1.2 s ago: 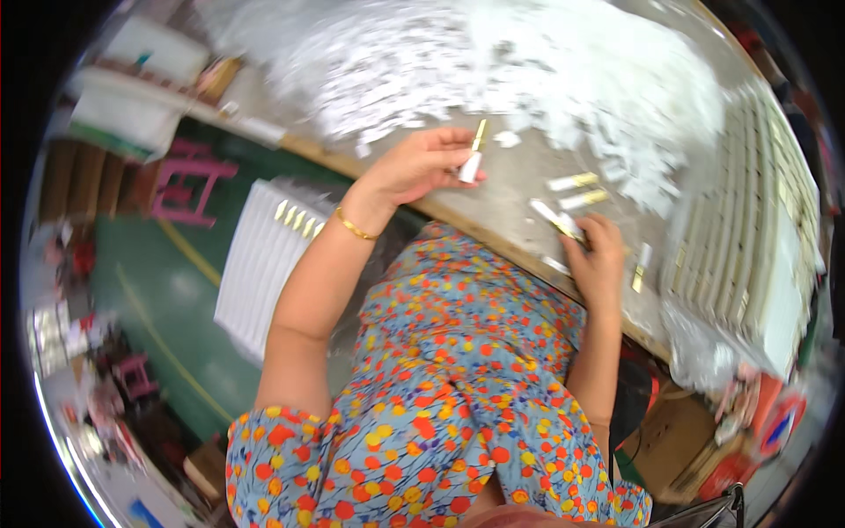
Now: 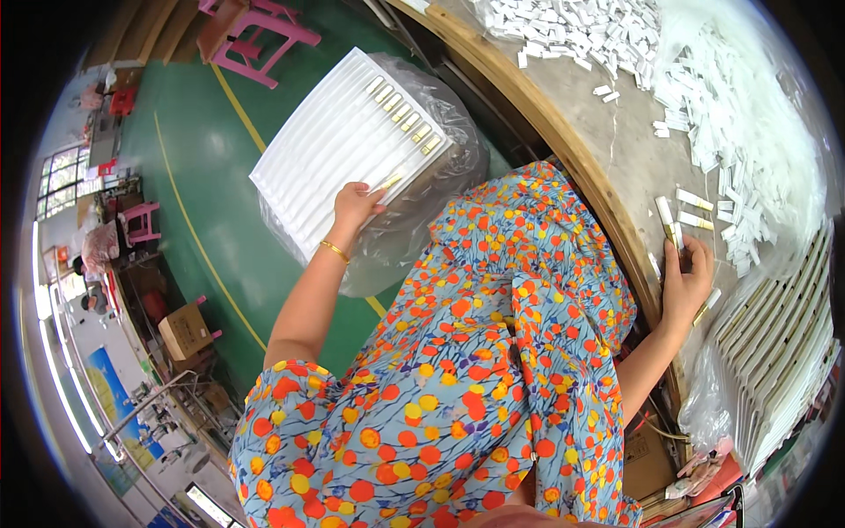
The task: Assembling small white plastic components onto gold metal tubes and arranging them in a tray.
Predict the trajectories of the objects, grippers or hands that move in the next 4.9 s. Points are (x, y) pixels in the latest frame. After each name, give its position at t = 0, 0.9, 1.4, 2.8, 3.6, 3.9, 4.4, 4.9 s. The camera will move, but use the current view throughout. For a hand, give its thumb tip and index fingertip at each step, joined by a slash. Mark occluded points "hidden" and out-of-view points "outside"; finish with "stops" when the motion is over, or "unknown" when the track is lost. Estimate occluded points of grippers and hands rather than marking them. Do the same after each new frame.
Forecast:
gold tube with white cap: (667, 218) (667, 218) (667, 218) (674, 221) (374, 163) (378, 157) (372, 154) (372, 154)
gold tube with white cap: (679, 236) (679, 236) (679, 236) (660, 233) (379, 169) stops
left hand: (379, 191)/(372, 191) (377, 182)/(375, 189) (454, 146)/(447, 125) (657, 219)/(662, 213) (374, 176)/(373, 164) (382, 166)/(375, 156) (378, 176)/(370, 172) (379, 173)/(360, 150)
right hand: (674, 245)/(686, 240) (671, 242)/(684, 236) (656, 250)/(677, 239) (665, 246)/(674, 241) (670, 235)/(679, 222) (670, 236)/(678, 223) unknown

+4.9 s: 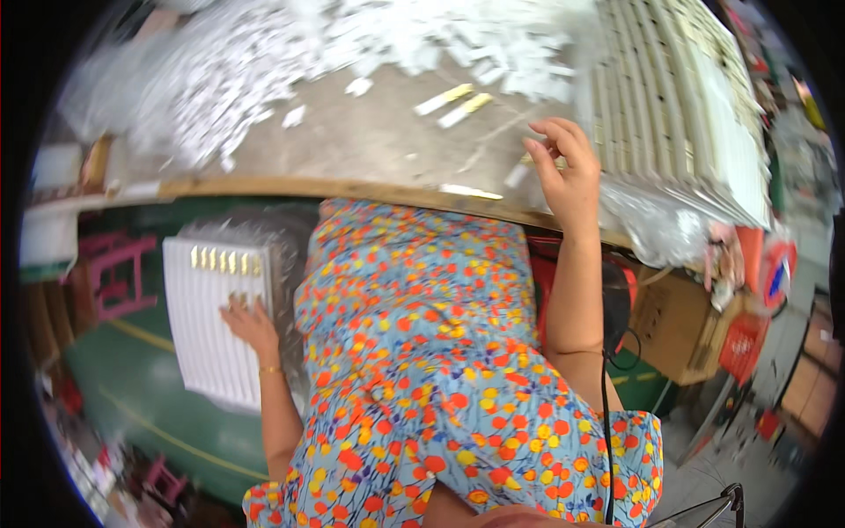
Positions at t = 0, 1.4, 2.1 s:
gold tube with white cap: (444, 99) (470, 97) (355, 138)
gold tube with white cap: (465, 110) (468, 106) (362, 145)
gold tube with white cap: (520, 169) (501, 143) (373, 156)
left hand: (256, 300)/(231, 296) (462, 120)/(454, 93) (386, 171)/(373, 147)
right hand: (533, 144)/(537, 127) (517, 150)/(508, 133) (396, 144)/(389, 121)

